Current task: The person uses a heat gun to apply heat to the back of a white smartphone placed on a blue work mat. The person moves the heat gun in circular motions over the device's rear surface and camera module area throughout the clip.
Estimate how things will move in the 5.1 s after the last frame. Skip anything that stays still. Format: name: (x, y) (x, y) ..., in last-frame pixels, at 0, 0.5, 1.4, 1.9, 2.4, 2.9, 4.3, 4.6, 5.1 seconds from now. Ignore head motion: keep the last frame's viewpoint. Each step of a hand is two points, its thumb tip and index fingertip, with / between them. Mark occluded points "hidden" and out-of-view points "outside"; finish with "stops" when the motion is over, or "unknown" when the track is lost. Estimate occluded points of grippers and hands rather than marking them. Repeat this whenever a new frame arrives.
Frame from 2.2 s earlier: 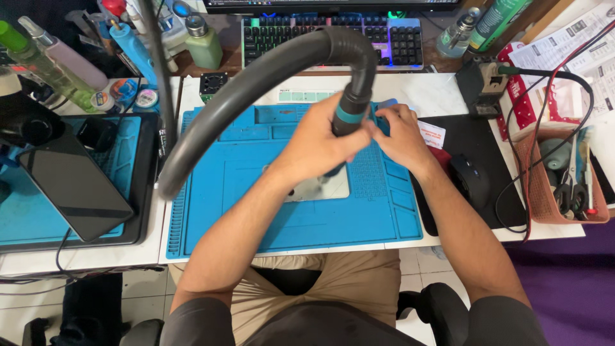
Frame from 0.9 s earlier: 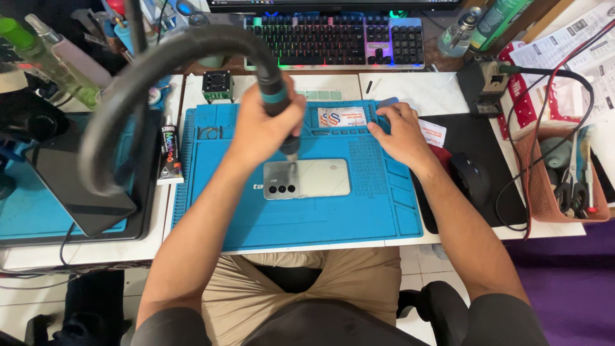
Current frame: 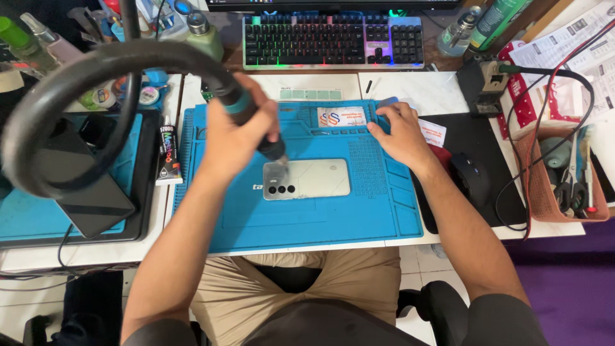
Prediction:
black heat gun with teal ring and hose: (239, 106) (262, 98) (257, 102) (272, 98) (363, 114) (340, 102) (345, 104) (351, 122) (345, 109)
left hand: (275, 106)/(259, 103) (295, 101)/(282, 97) (288, 110)/(277, 104) (304, 106)/(291, 102) (389, 127)/(381, 120) (372, 111)/(359, 108) (373, 114)/(360, 113) (379, 141)/(362, 134) (375, 119)/(359, 115)

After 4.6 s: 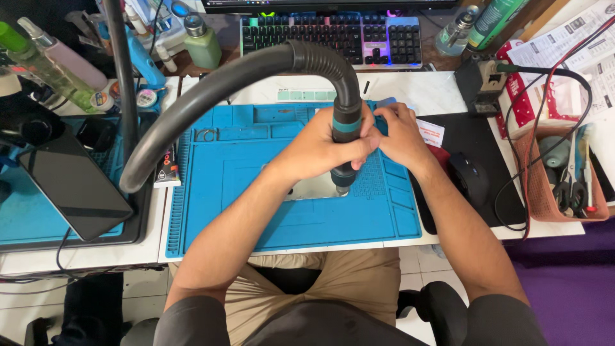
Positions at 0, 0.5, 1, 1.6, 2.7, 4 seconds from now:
black heat gun with teal ring and hose: (347, 125) (340, 112) (327, 107) (332, 155) (315, 175) (317, 172)
left hand: (375, 144)/(358, 136) (371, 121)/(355, 117) (360, 119)/(344, 115) (364, 163)/(347, 158) (347, 182)/(330, 179) (349, 175)/(331, 173)
right hand: (373, 135)/(377, 113) (369, 132)/(376, 114) (348, 205)/(342, 157) (366, 211)/(346, 168) (359, 154)/(363, 131) (361, 152)/(365, 135)

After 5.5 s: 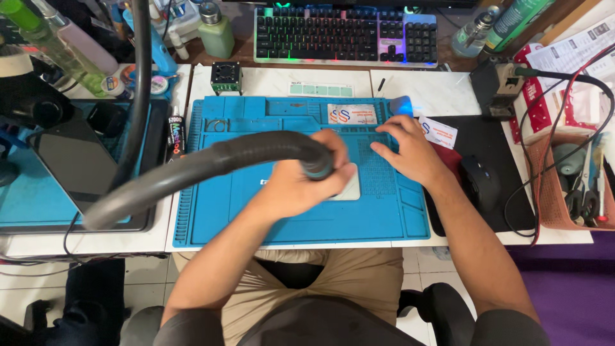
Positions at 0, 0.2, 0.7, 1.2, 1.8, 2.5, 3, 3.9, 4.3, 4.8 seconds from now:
black heat gun with teal ring and hose: (318, 166) (247, 171) (244, 166) (343, 165) (199, 171) (345, 164) (212, 175) (354, 168) (289, 167) (210, 126)
left hand: (351, 173)/(334, 169) (288, 175)/(269, 173) (284, 171)/(264, 167) (376, 173)/(358, 168) (245, 175)/(224, 173) (376, 169)/(359, 166) (258, 177)/(236, 175) (384, 175)/(368, 170) (323, 175)/(308, 173) (252, 130)/(234, 127)

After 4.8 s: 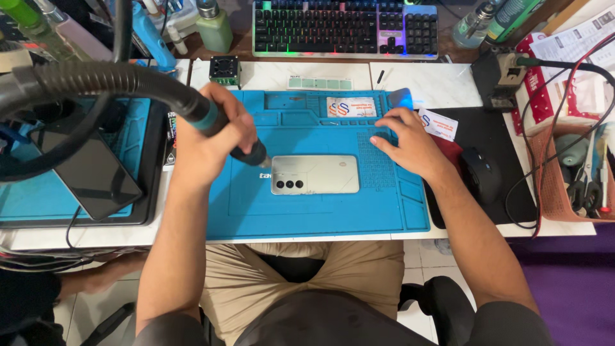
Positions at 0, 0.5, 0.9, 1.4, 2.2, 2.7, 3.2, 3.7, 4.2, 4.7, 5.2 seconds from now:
black heat gun with teal ring and hose: (207, 117) (204, 126) (204, 138) (243, 88) (361, 107) (359, 131) (333, 77) (320, 90) (318, 88) (333, 100) (331, 108)
left hand: (248, 122)/(230, 118) (246, 128)/(229, 126) (244, 140)/(227, 138) (280, 96)/(263, 92) (388, 117)/(376, 113) (393, 148)/(376, 143) (356, 105)/(342, 72) (353, 113)/(345, 93) (349, 106)/(342, 97) (357, 128)/(354, 115) (357, 121)/(352, 116)

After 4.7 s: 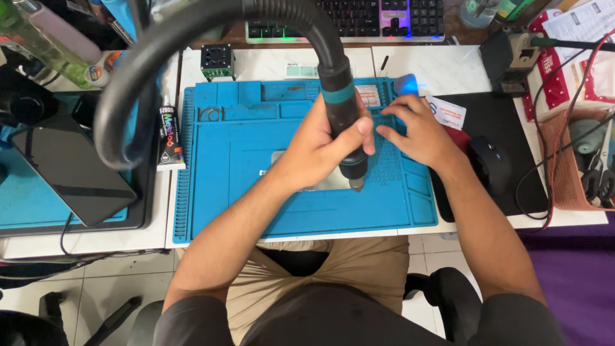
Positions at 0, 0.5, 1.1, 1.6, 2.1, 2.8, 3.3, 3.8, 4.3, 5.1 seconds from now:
black heat gun with teal ring and hose: (338, 94) (336, 103) (336, 107) (332, 101) (342, 108) (347, 113) (349, 119) (346, 105) (364, 118) (271, 140)
left hand: (365, 124)/(361, 110) (365, 117)/(358, 111) (365, 116)/(358, 107) (363, 119)/(357, 114) (371, 132)/(365, 122) (374, 137)/(367, 125) (376, 130)/(367, 120) (373, 122)/(366, 110) (387, 147)/(382, 130) (304, 147)/(286, 150)

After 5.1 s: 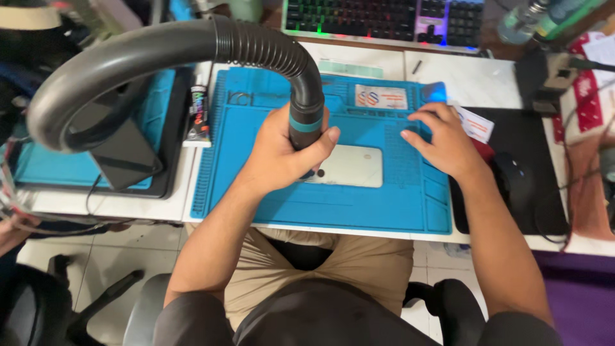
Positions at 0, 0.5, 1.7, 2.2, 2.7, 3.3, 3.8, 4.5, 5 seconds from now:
black heat gun with teal ring and hose: (306, 125) (280, 83) (269, 79) (301, 91) (291, 73) (355, 73) (330, 92) (333, 87) (341, 84)
left hand: (337, 136)/(319, 136) (313, 95)/(298, 101) (310, 83)/(292, 86) (343, 98)/(323, 96) (331, 82)/(316, 81) (387, 91)/(375, 85) (363, 104)/(349, 106) (371, 98)/(356, 94) (375, 100)/(360, 98)

